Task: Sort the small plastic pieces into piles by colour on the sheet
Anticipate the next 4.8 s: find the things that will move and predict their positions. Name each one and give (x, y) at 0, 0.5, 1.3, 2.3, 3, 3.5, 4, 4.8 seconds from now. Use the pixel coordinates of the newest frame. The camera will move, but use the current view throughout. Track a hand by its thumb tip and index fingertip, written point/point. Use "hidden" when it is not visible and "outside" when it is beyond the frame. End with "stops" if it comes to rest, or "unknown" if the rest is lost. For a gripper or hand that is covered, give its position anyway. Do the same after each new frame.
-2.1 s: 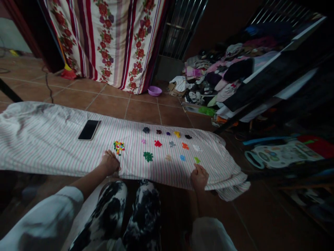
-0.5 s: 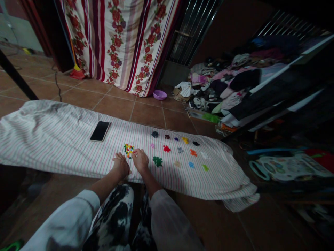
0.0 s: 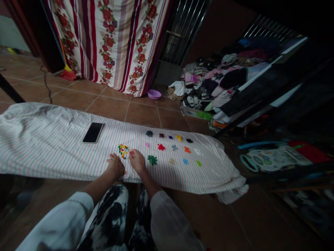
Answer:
small red plastic piece: (130, 153) (144, 148) (166, 145) (165, 146) hidden hidden hidden hidden
right hand: (131, 155)/(129, 153) (145, 151)/(142, 148) (167, 146)/(164, 144) (167, 147)/(164, 144) (163, 143)/(160, 142) (138, 149)/(135, 148) (130, 150)/(127, 148) (130, 150)/(126, 150)

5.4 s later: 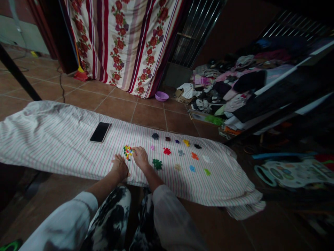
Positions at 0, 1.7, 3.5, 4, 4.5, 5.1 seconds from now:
small lime green plastic piece: (132, 151) (212, 176) (208, 174) hidden hidden hidden
left hand: (128, 173)/(124, 158) (130, 175)/(123, 166) (128, 172)/(122, 158) stops
right hand: (135, 152)/(132, 149) (210, 182)/(212, 176) (209, 178)/(208, 175) (169, 161)/(166, 156) (128, 159)/(128, 157) (128, 156)/(129, 156)

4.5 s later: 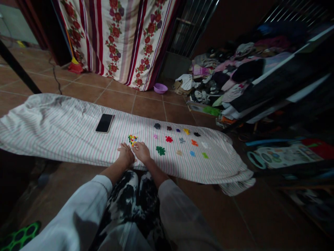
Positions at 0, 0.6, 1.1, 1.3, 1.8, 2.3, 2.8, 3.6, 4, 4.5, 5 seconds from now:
small yellow plastic piece: hidden (134, 145) (134, 142) (136, 143) (146, 146) (167, 150) (180, 153) (191, 136) (189, 131) (187, 130) hidden
right hand: (133, 147)/(134, 146) (133, 145)/(134, 145) (135, 144)/(135, 143) (137, 144)/(137, 143) (146, 146)/(145, 146) (166, 151)/(164, 149) (179, 153)/(178, 152) (192, 138)/(190, 137) (191, 131)/(188, 131) (189, 130)/(186, 130) (188, 131)/(185, 129)

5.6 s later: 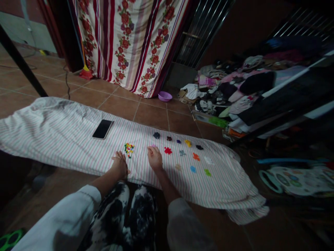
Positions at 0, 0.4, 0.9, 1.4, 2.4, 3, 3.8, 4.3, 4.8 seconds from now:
small dark green plastic piece: hidden hidden (129, 153) (129, 154) (136, 159) (160, 162) (156, 162) hidden hidden
right hand: (150, 151)/(146, 148) (129, 156)/(129, 154) (129, 155)/(128, 154) (129, 156)/(129, 153) (137, 161)/(135, 160) (160, 163)/(158, 158) (156, 163)/(153, 159) (131, 159)/(128, 154) (128, 155)/(129, 153)

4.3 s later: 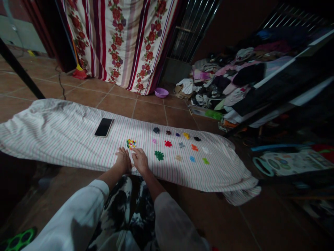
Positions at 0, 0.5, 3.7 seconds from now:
small orange plastic piece: hidden (131, 148) (139, 151)
left hand: (133, 163)/(128, 150) (131, 163)/(128, 151) (126, 187)/(130, 176)

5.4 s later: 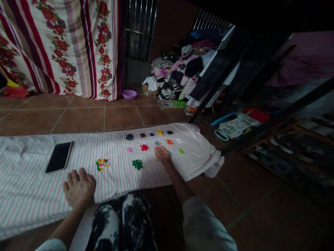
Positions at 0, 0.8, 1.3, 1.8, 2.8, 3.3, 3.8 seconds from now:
small orange plastic piece: (156, 149) (173, 143) (171, 142) (167, 139) (168, 140) stops
right hand: (156, 149)/(155, 149) (174, 146)/(172, 143) (169, 143)/(171, 140) (164, 139)/(167, 139) (171, 139)/(170, 138) (172, 145)/(171, 140) unknown

